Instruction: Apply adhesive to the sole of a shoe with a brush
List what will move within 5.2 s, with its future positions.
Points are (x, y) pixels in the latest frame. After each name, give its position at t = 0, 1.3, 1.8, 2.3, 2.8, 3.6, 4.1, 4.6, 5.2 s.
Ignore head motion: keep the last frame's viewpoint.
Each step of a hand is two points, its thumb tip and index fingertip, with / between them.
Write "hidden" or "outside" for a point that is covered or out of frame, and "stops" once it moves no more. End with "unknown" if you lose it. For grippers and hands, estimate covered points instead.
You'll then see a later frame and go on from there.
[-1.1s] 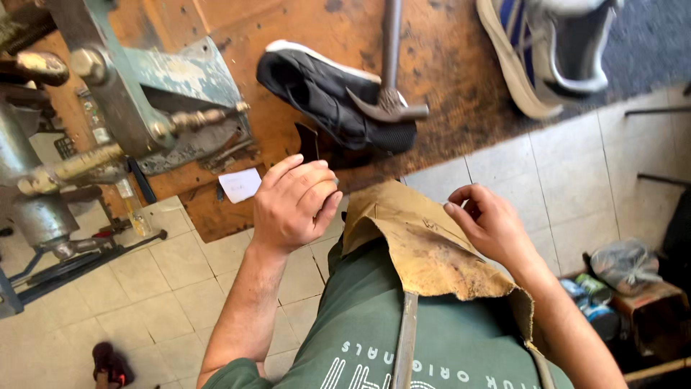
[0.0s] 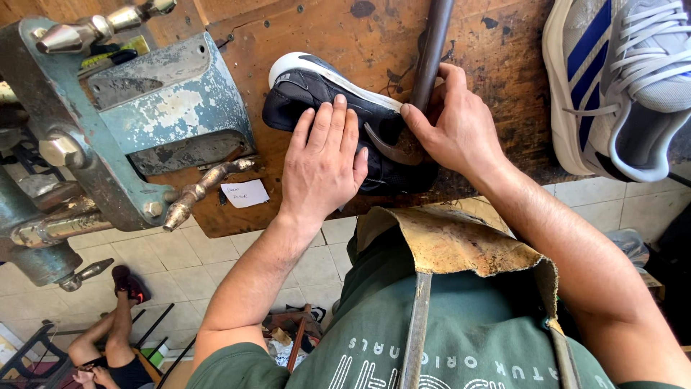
claw hammer: (424, 81) (342, 10) outside outside outside (685, 40) (444, 4) outside outside
left hand: (365, 148)/(352, 112) (309, 157)/(289, 126) (333, 142)/(294, 121) (540, 58)/outside (582, 33)/outside (623, 93)/(574, 85) (429, 44)/(411, 57) outside/(249, 30) (204, 26)/(198, 57)
right hand: (406, 110)/(434, 77) (362, 66)/(350, 4) (622, 49)/(530, 27) outside outside outside/(690, 25) (635, 23)/(632, 8) outside outside

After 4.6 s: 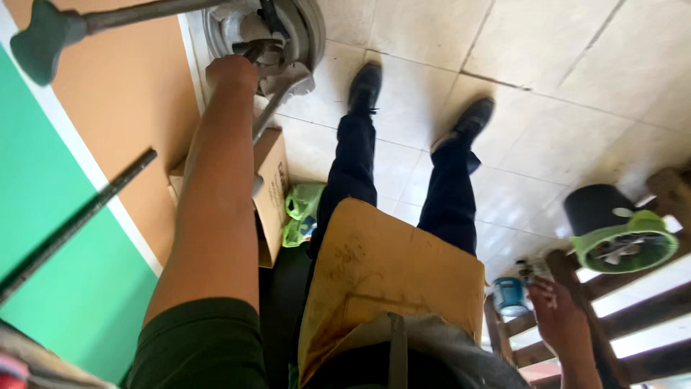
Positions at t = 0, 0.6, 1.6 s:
claw hammer: (253, 54) (212, 43) hidden
left hand: (254, 67)/(241, 80) (205, 61)/(189, 75) (208, 343)/(215, 349)
right hand: (532, 292)/(535, 283) (514, 291)/(505, 286) (462, 275)/(457, 268)

